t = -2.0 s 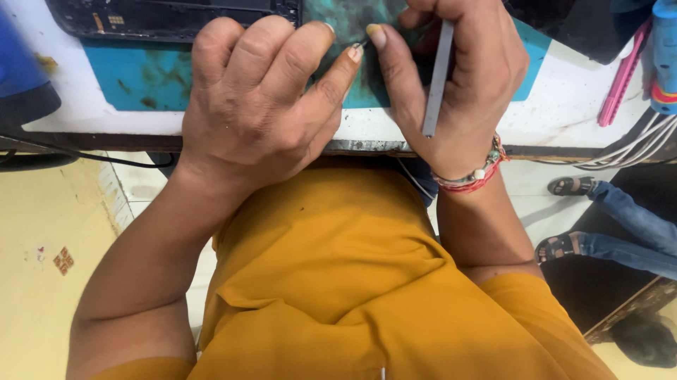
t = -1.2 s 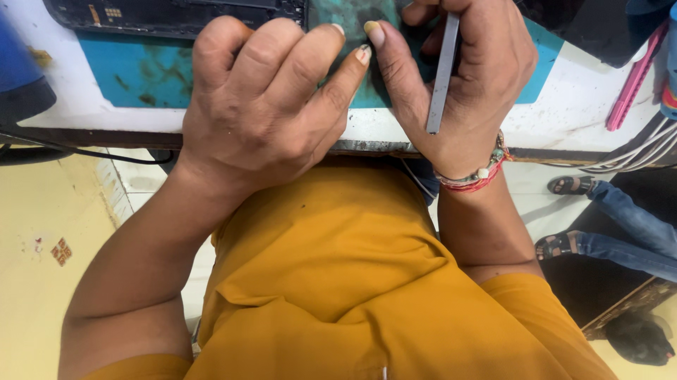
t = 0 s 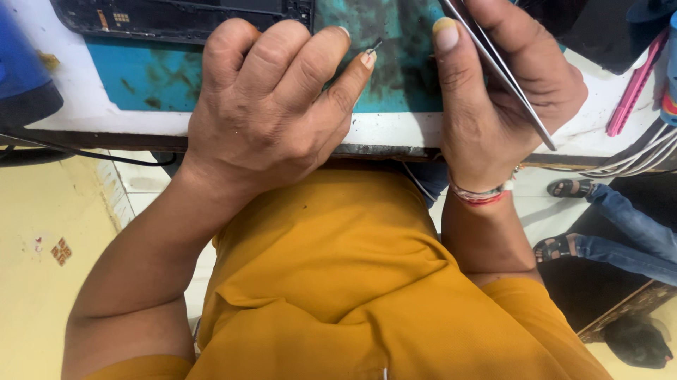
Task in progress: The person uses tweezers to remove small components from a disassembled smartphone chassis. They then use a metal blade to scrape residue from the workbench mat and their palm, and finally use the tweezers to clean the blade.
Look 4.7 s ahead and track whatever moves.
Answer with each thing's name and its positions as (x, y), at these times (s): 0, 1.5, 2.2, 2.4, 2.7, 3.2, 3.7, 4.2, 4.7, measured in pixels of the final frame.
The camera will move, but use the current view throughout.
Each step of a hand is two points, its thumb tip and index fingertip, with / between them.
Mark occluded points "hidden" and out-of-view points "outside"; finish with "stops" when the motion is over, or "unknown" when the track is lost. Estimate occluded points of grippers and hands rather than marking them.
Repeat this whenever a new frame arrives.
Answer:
metal tweezers: (495, 61) (478, 74) (473, 72) (474, 72) (479, 72) stops
right hand: (449, 30)/(473, 4) (453, 26)/(469, 27) (439, 33)/(461, 18) (437, 31)/(462, 16) (444, 34)/(467, 20) (443, 28)/(464, 12) stops

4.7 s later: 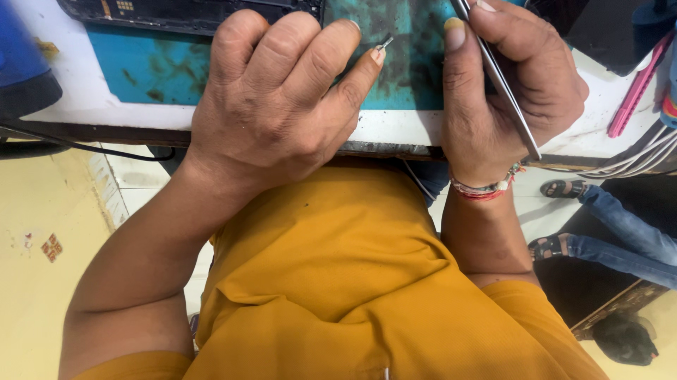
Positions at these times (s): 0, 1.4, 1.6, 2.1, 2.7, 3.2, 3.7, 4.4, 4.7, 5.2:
metal tweezers: (494, 70) (494, 149) (457, 190) (445, 204) (391, 239) (406, 303) (465, 305) (390, 297) (394, 297) (373, 295)
tiny black component: hidden hidden hidden (353, 128) (346, 133) (341, 137) (340, 140) hidden hidden hidden
left hand: (334, 77)/(359, 51) (173, 38)/outside (158, 35)/outside (135, 58)/outside (135, 77)/outside (122, 76)/outside (103, 83)/outside (104, 76)/outside (116, 75)/outside (135, 62)/outside
right hand: (459, 24)/(478, 12) (464, 133)/(490, 122) (419, 165)/(439, 160) (402, 183)/(426, 175) (337, 218)/(355, 187) (354, 253)/(336, 226) (430, 243)/(432, 222) (364, 242)/(334, 227) (355, 237)/(337, 237) (350, 228)/(327, 221)

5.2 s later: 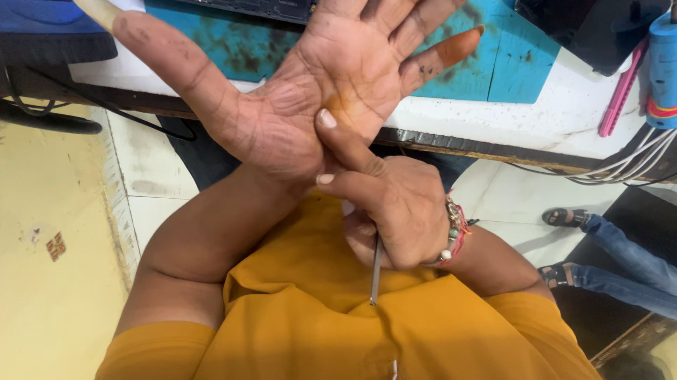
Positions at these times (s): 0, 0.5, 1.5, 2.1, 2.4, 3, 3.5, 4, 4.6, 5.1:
metal tweezers: (378, 253) (379, 251) (378, 256) (474, 272) (463, 186) (422, 181) (422, 181) (422, 180) (442, 171) (428, 176)
left hand: (184, 33)/outside (178, 41)/outside (176, 32)/outside (168, 24)/outside (154, 25)/outside (164, 32)/outside (170, 30)/outside (164, 28)/outside (160, 23)/outside (167, 30)/outside
right hand: (357, 196)/(337, 176) (359, 194)/(342, 177) (368, 192)/(360, 184) (464, 247)/(445, 215) (496, 216)/(455, 157) (390, 181)/(403, 154) unknown

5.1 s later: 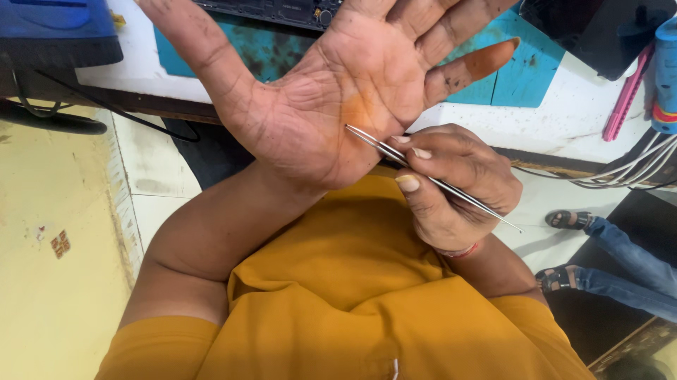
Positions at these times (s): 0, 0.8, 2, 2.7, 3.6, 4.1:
metal tweezers: (433, 178) (432, 178) (429, 190) (588, 205) outside hidden
tiny black component: (346, 126) (345, 125) (346, 123) (300, 105) (309, 81) (304, 85)
left hand: (174, 33)/outside (169, 30)/outside (182, 17)/outside (85, 13)/outside outside outside
right hand: (402, 174)/(416, 154) (401, 174)/(414, 153) (398, 177)/(410, 161) (561, 183)/(531, 162) outside outside

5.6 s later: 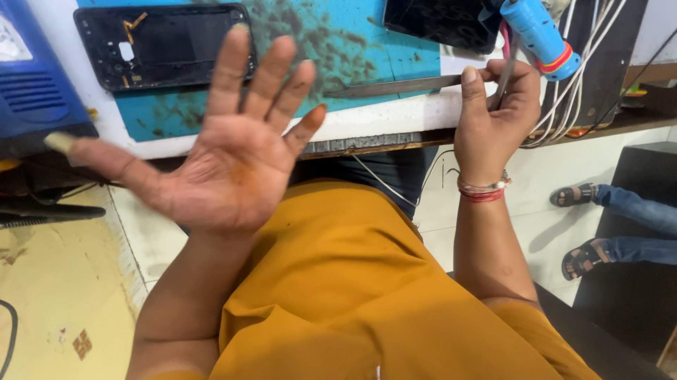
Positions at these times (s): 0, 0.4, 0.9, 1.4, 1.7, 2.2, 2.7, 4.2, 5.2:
metal tweezers: (506, 76) (346, 215) (310, 201) (427, 112) (420, 113) (445, 96) (395, 130) (419, 128) (449, 73)
flat metal file blade: (407, 85) (382, 96) (382, 96) (382, 96) (388, 93) (386, 91) (386, 89) (385, 93) (378, 98)
left hand: (77, 153)/(244, 36) (137, 122)/(315, 26) (162, 119)/(332, 41) (344, 163)/(325, 67) (350, 125)/(355, 101) (349, 112)/(345, 95) (345, 113)/(344, 96) (349, 114)/(347, 96) (362, 112)/(365, 97)
right hand: (473, 68)/(495, 62) (315, 189)/(333, 173) (289, 194)/(302, 171) (408, 95)/(434, 90) (408, 91)/(426, 88) (424, 89)/(444, 75) (418, 107)/(401, 93) (415, 111)/(402, 92) (420, 100)/(422, 71)

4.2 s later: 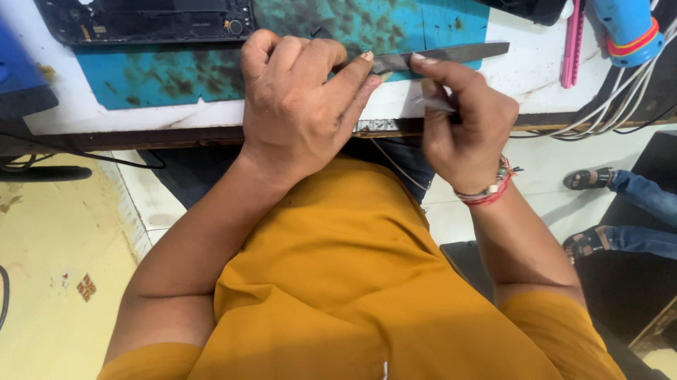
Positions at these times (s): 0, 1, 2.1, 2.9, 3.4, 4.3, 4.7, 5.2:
metal tweezers: (444, 106) (488, 41) (454, 52) (459, 44) (549, 84) (441, 113) stops
flat metal file blade: (410, 60) (401, 67) (409, 66) (403, 66) (414, 65) (400, 42) stops
left hand: (364, 83)/(364, 62) (380, 82)/(385, 64) (382, 85)/(390, 62) (381, 86)/(382, 67) (382, 83)/(377, 73) (383, 75)/(380, 62) stops
right hand: (441, 86)/(430, 61) (448, 72)/(456, 36) (421, 60)/(438, 67) (419, 56)/(439, 64) (557, 77)/(500, 59) (420, 87)/(430, 81) (417, 87)/(425, 81) (416, 88)/(424, 82)

